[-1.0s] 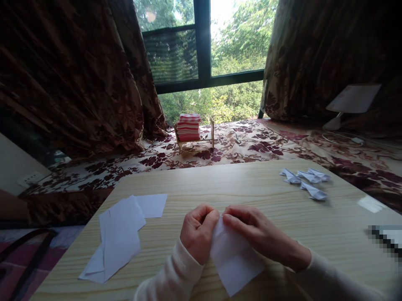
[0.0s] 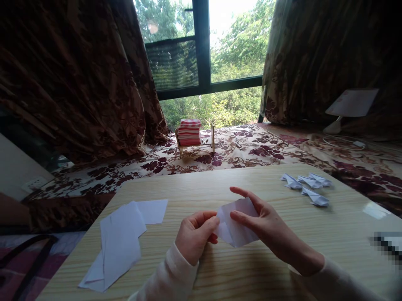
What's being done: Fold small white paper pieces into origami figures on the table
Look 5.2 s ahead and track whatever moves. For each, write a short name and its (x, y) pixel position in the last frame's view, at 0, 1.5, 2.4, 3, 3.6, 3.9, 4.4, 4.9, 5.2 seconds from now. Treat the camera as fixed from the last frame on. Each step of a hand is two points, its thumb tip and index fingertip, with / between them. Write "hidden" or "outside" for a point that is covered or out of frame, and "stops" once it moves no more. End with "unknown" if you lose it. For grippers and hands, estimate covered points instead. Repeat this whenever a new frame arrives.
white origami paper sheet: (237, 223) (220, 236) (222, 233) (228, 244) stops
left hand: (222, 220)/(223, 220) (216, 218)/(220, 223) (223, 228)/(227, 230) (219, 248)/(226, 243) (225, 261)/(227, 246) stops
right hand: (231, 212)/(230, 191) (229, 225)/(214, 222) (230, 223)/(218, 224) (228, 229)/(224, 235) (232, 236)/(228, 243) (230, 235)/(229, 243) (232, 237)/(231, 246) (235, 239)/(233, 246) (235, 237)/(237, 247)

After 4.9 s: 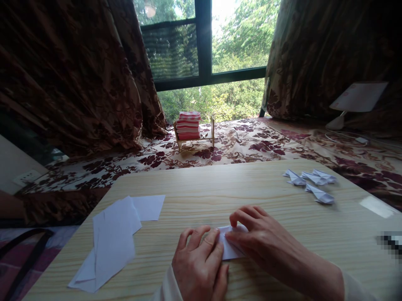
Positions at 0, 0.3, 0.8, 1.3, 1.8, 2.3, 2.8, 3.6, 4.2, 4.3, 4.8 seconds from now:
white origami paper sheet: (229, 243) (230, 243) (231, 245) (233, 244) (234, 242) (233, 247) (230, 243) (219, 239) (216, 231) (217, 231) (219, 228)
left hand: (225, 262)/(228, 245) (226, 263)/(228, 247) (225, 262)/(231, 250) (225, 263)/(232, 252) (222, 267)/(230, 256) (225, 275)/(228, 262) (224, 228)/(227, 231) (217, 214)/(220, 231) (216, 215)/(222, 224) (216, 218)/(224, 223) (215, 233)/(229, 225)
right hand: (236, 239)/(233, 247) (236, 238)/(237, 248) (234, 247)/(236, 248) (245, 241)/(232, 232) (276, 235)/(263, 232) (249, 222)/(247, 228) (240, 223)/(240, 228) (225, 229)/(215, 230) (222, 231)/(211, 230) (222, 232)/(212, 230) (227, 231)/(212, 229)

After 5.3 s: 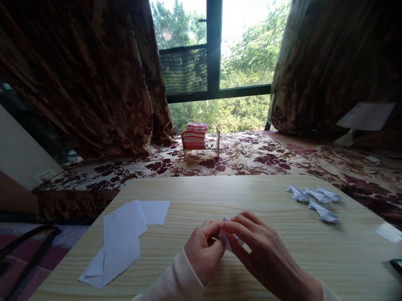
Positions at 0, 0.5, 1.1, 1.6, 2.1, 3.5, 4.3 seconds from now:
white origami paper sheet: (226, 236) (228, 242) (230, 245) (231, 249) (231, 250) (235, 243) (236, 239)
left hand: (226, 239)/(239, 237) (219, 247)/(236, 248) (225, 237)/(240, 237) (233, 233)/(240, 232) (232, 241)/(243, 238) (229, 229)/(238, 241) (231, 228)/(232, 247)
right hand: (229, 235)/(220, 234) (233, 232)/(226, 235) (233, 232)/(225, 234) (234, 234)/(221, 234) (234, 234)/(232, 243) (237, 218)/(244, 235) (233, 222)/(235, 238)

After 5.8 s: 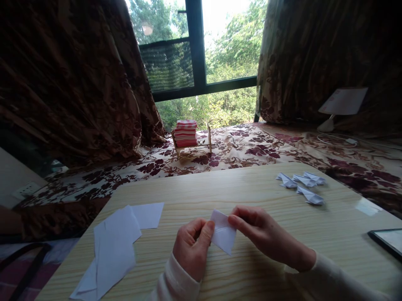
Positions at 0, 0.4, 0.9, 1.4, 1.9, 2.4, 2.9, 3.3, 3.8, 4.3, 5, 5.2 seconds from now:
white origami paper sheet: (223, 232) (217, 226) (222, 223) (223, 224) (224, 221) (213, 234) (205, 223) (207, 227) (207, 230) (210, 246) (224, 251) (224, 252)
left hand: (215, 221)/(214, 242) (208, 218)/(209, 236) (215, 225)/(221, 226) (219, 230)/(230, 232) (214, 232)/(219, 211) (207, 217)/(211, 220) (201, 212)/(204, 214) (202, 213)/(205, 219) (205, 215)/(208, 222) (204, 217)/(206, 228) (205, 243)/(204, 208) (205, 242)/(204, 209)
right hand: (227, 218)/(236, 234) (232, 209)/(237, 225) (228, 212)/(224, 215) (225, 224)/(217, 213) (228, 208)/(223, 223) (222, 222)/(213, 217) (219, 240)/(219, 243) (214, 248)/(206, 252) (216, 248)/(214, 255) (231, 261)/(226, 277) (232, 245)/(236, 236) (230, 239)/(236, 240)

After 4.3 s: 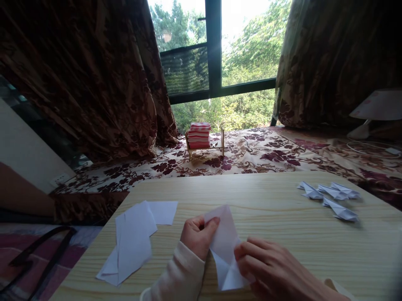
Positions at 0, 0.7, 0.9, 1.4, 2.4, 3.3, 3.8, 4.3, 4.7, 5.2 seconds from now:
white origami paper sheet: (226, 247) (241, 256) (240, 257) (235, 254) (239, 261) (243, 263) (243, 264) (246, 266) (243, 268) (243, 270)
left hand: (221, 218)/(222, 230) (220, 244)/(220, 209) (220, 243)/(220, 210) (222, 233)/(220, 244) (225, 231)/(225, 230) (225, 236)/(226, 237) (220, 235)/(222, 240) (224, 243)/(223, 245) (224, 239)/(228, 242) (231, 243)/(229, 249)
right hand: (249, 266)/(244, 281) (248, 251)/(253, 242) (246, 244)/(252, 246) (242, 241)/(251, 251) (241, 236)/(243, 243) (240, 233)/(251, 243) (241, 233)/(251, 245) (243, 234)/(252, 246) (244, 240)/(251, 250) (242, 241)/(243, 249)

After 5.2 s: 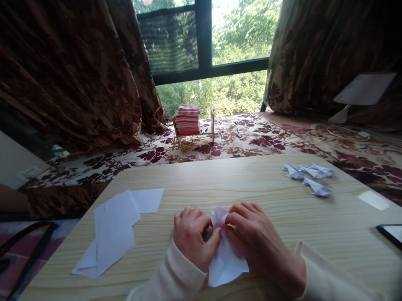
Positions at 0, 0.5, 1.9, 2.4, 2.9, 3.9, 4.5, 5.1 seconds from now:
white origami paper sheet: (226, 251) (227, 253) (226, 254) (226, 253) (230, 253) (233, 256) (232, 256) (232, 259)
left hand: (215, 226)/(213, 233) (216, 236)/(217, 240) (214, 256)/(221, 238) (217, 257)/(226, 236) (227, 262)/(231, 242) (227, 260)/(230, 240) (226, 261)/(230, 241) (225, 258)/(229, 241)
right hand: (226, 224)/(227, 231) (230, 230)/(231, 239) (230, 240)/(226, 237) (231, 239)/(225, 239) (231, 241)/(227, 242) (229, 240)/(230, 244) (222, 226)/(216, 228) (219, 225)/(225, 233)

